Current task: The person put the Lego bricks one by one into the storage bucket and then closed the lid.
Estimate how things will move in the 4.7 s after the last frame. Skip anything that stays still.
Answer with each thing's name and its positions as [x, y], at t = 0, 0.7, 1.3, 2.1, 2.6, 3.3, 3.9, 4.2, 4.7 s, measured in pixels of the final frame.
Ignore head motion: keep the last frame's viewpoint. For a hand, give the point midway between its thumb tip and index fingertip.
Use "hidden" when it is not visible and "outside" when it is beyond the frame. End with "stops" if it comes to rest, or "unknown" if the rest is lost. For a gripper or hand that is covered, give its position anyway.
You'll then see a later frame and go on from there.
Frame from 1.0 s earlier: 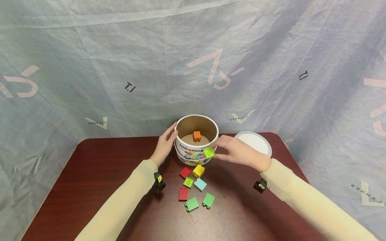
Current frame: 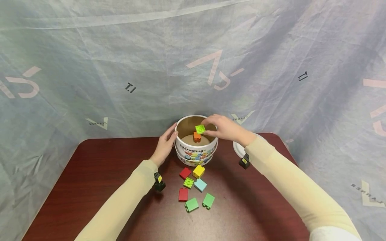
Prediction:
right hand: [203, 130] [200, 126] [198, 128] [202, 131] [206, 138] [211, 155] [211, 170] [211, 177] [212, 189]

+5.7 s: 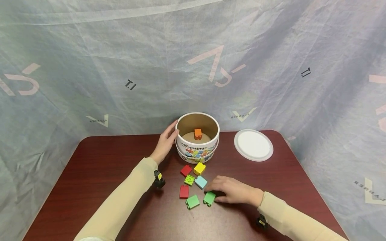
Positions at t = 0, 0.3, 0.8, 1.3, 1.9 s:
green Lego brick: [209, 198] [210, 198] [211, 198] [210, 191] [210, 169]
right hand: [210, 197] [210, 198] [212, 197] [212, 190] [214, 169]

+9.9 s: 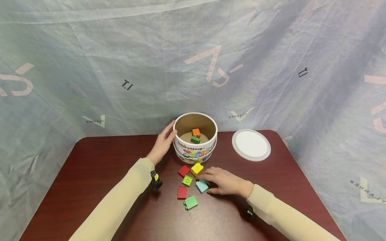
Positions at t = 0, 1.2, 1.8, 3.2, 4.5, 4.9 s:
light blue Lego brick: [202, 186] [203, 187] [204, 184] [202, 152] [197, 129] [196, 127]
right hand: [202, 186] [204, 187] [206, 184] [205, 153] [199, 128] [198, 127]

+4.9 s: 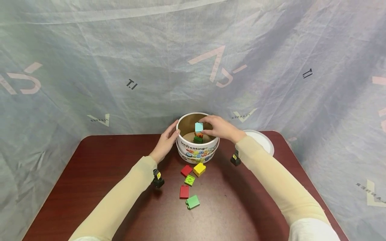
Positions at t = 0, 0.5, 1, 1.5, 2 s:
right hand: [201, 127] [197, 127] [198, 127] [203, 130] [210, 138]

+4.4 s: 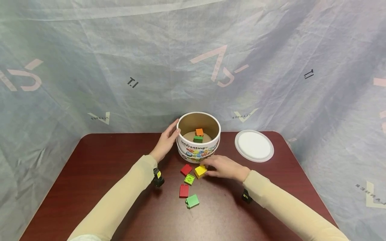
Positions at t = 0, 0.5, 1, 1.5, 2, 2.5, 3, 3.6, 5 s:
yellow Lego brick: [201, 171] [202, 173] [204, 173] [206, 170] [208, 156] [207, 138] [205, 130] [200, 130] hidden
right hand: [203, 171] [205, 172] [207, 172] [210, 168] [212, 155] [212, 137] [208, 129] [204, 129] [203, 131]

